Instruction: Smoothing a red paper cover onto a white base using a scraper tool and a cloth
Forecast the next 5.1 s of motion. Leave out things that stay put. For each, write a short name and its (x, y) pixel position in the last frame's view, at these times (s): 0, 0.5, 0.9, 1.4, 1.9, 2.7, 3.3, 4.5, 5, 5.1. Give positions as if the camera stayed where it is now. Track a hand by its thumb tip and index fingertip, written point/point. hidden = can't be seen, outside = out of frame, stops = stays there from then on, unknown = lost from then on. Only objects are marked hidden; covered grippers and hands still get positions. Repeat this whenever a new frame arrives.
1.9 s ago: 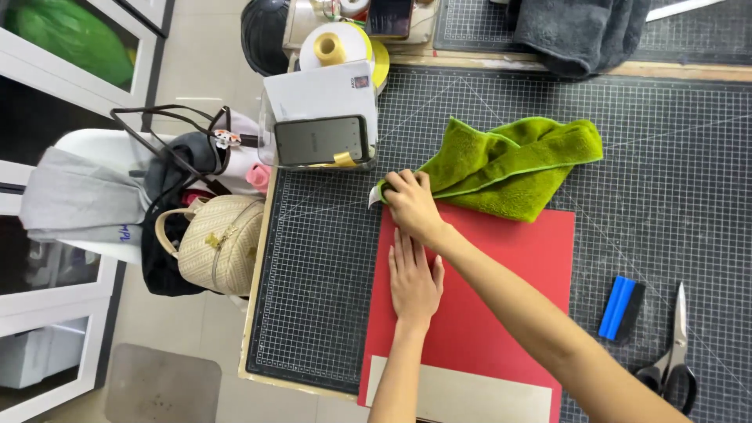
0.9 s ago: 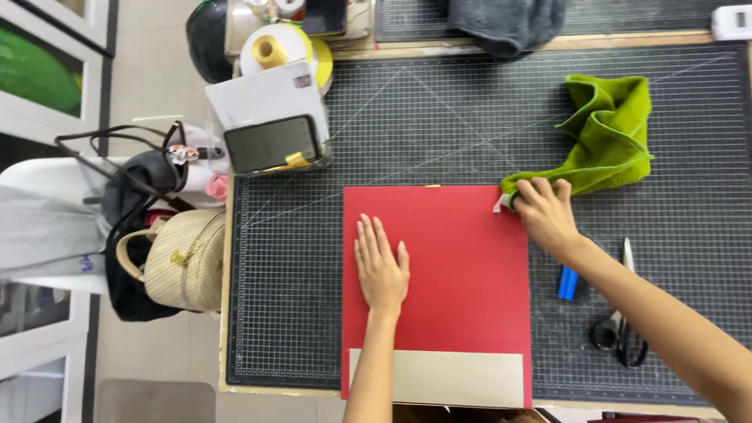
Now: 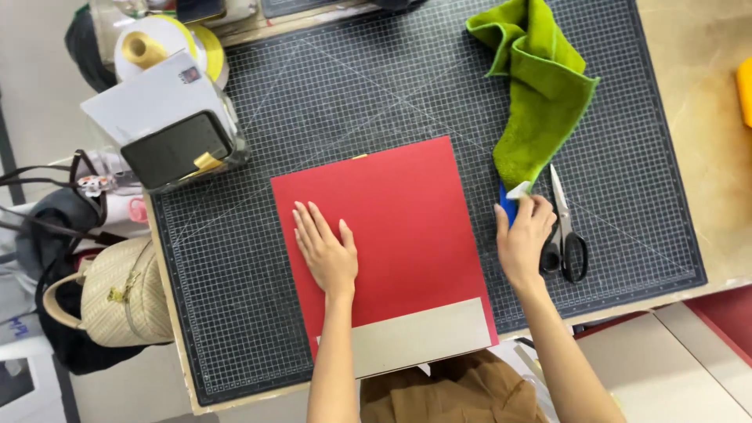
blue scraper with black edge: (508, 203) (531, 278) (491, 288) (446, 260) (427, 254) (426, 245) (440, 253) (413, 248) (393, 216) (380, 164)
right hand: (497, 208)/(519, 200) (524, 283)/(546, 263) (497, 287)/(493, 267) (457, 247)/(446, 240) (448, 233)/(434, 226) (446, 225)/(435, 215) (463, 237)/(449, 223) (434, 234)/(422, 223) (422, 205)/(402, 189) (392, 160)/(386, 140)

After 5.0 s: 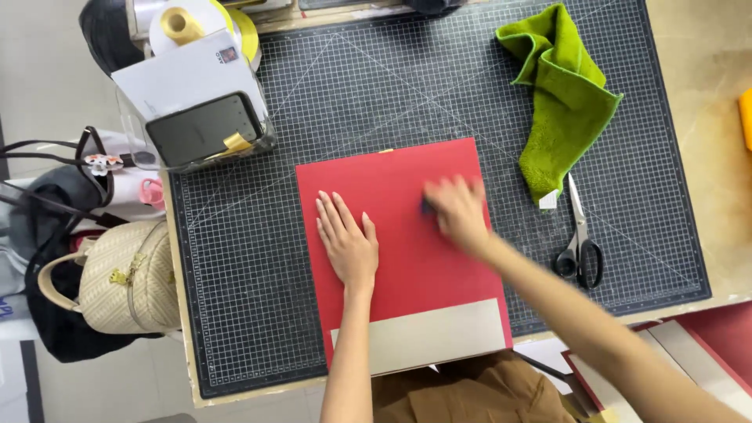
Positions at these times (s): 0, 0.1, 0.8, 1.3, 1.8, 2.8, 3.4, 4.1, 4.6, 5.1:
blue scraper with black edge: (428, 206) (416, 154) (429, 184) (409, 169) (404, 167) (385, 149) (387, 253) (367, 222) (372, 239) (374, 184)
left hand: (364, 217)/(336, 196) (363, 217)/(335, 195) (362, 216)/(334, 194) (362, 218)/(334, 196) (363, 218)/(335, 196) (363, 220)/(333, 199) (414, 389)/(441, 368) (408, 364)/(427, 359) (408, 365)/(421, 347) (409, 366)/(421, 347)
right hand: (440, 205)/(423, 187) (413, 159)/(410, 138) (428, 185)/(426, 169) (412, 169)/(407, 156) (400, 176)/(399, 156) (382, 160)/(382, 140) (411, 249)/(383, 238) (386, 223)/(365, 201) (374, 236)/(371, 232) (376, 188)/(373, 176)

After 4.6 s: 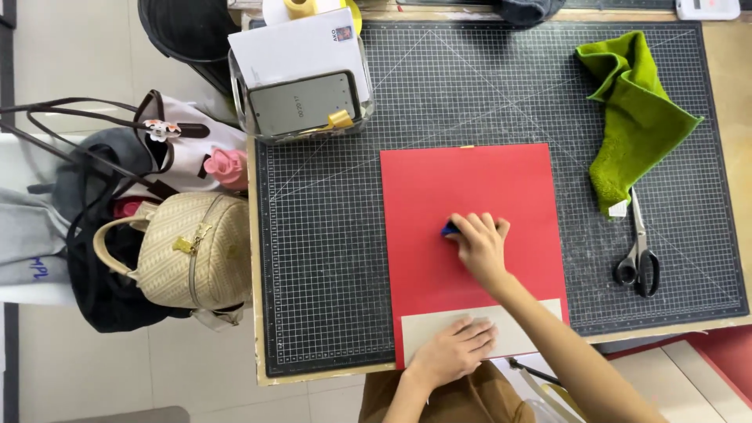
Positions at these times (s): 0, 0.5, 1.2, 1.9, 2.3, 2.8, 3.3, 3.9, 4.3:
blue scraper with black edge: (451, 229) (455, 176) (454, 192) (429, 164) (423, 161) (410, 223) (385, 217) (381, 170) (381, 276)
right hand: (453, 227)/(452, 222) (455, 181)/(457, 168) (457, 196)/(456, 179) (431, 168)/(430, 156) (425, 166)/(423, 153) (414, 222)/(410, 216) (400, 218)/(383, 202) (399, 175)/(381, 148) (392, 270)/(373, 260)

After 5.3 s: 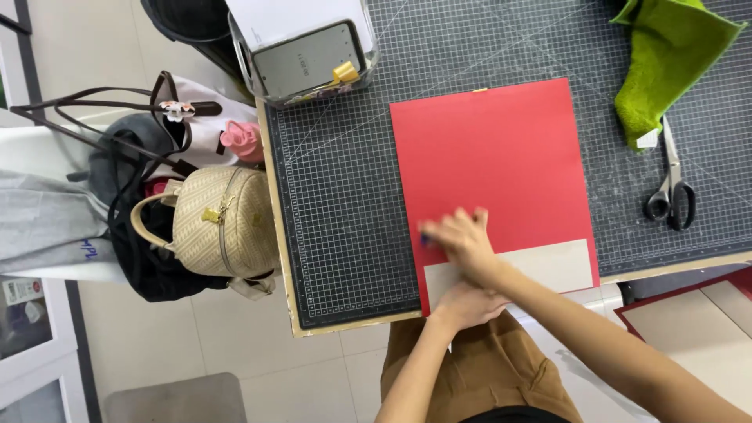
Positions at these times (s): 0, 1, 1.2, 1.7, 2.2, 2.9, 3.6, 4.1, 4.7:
blue scraper with black edge: (427, 237) (427, 249) (417, 189) (405, 94) (416, 163) (414, 130) (416, 114) (434, 135) (444, 136)
left hand: (509, 307)/(508, 297) (514, 300)/(500, 304) (506, 303)/(516, 297) (498, 302)/(516, 291) (497, 306)/(519, 295) (499, 303)/(520, 290) stops
right hand: (434, 235)/(422, 230) (431, 249)/(423, 241) (428, 187)/(414, 177) (405, 98)/(402, 83) (429, 168)/(407, 156) (431, 139)/(408, 122) (436, 120)/(412, 107) (455, 139)/(430, 129) (465, 142)/(442, 128)

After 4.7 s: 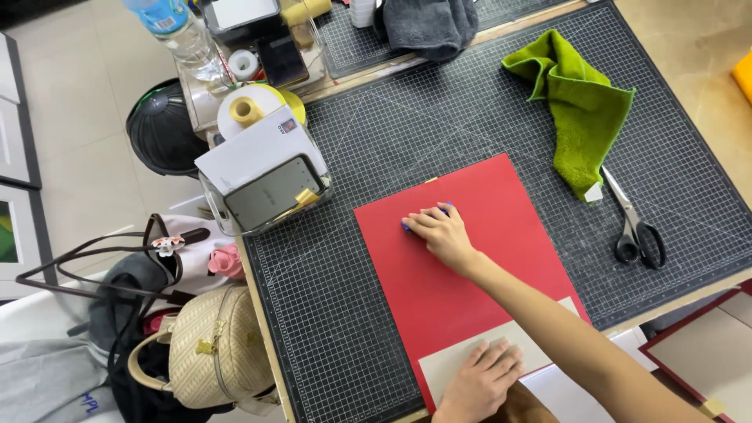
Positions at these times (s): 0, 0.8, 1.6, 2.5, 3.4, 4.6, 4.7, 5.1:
blue scraper with black edge: (410, 224) (421, 198) (430, 187) (450, 224) (448, 194) (435, 208) (431, 193) (438, 184)
right hand: (430, 225)/(405, 219) (443, 200)/(417, 191) (451, 190)/(427, 181) (473, 228)/(446, 218) (466, 200)/(444, 189) (456, 212)/(435, 204) (448, 201)/(429, 189) (461, 190)/(434, 177)

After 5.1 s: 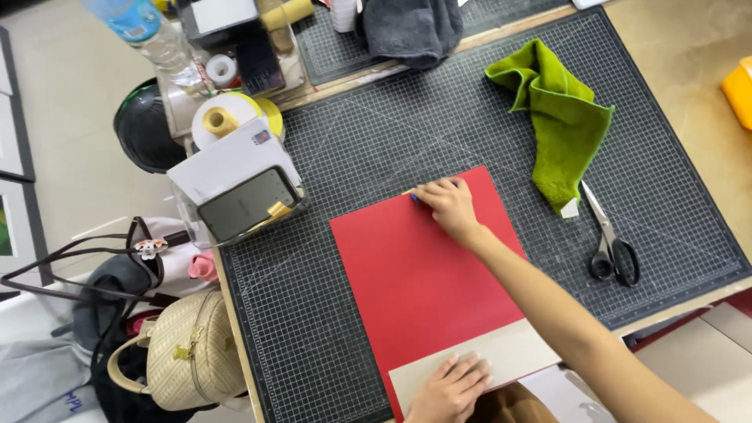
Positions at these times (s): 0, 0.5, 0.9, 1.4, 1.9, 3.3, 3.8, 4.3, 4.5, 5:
blue scraper with black edge: (417, 196) (434, 222) (440, 211) (451, 199) (462, 195) (519, 237) (536, 299) (489, 177) (481, 161) (461, 173)
left hand: (478, 393)/(489, 378) (478, 392)/(489, 378) (481, 394)/(493, 379) (478, 396)/(492, 379) (481, 396)/(495, 379) (484, 395)/(498, 374) (485, 394)/(499, 373) (484, 393)/(495, 375) (481, 392)/(494, 374) (386, 298)/(348, 241)
right hand: (440, 202)/(413, 189) (453, 223)/(430, 216) (455, 212)/(437, 205) (470, 204)/(447, 193) (480, 203)/(459, 189) (518, 238)/(521, 232) (536, 299)/(534, 290) (488, 176)/(490, 172) (477, 164)/(481, 157) (459, 178)/(476, 156)

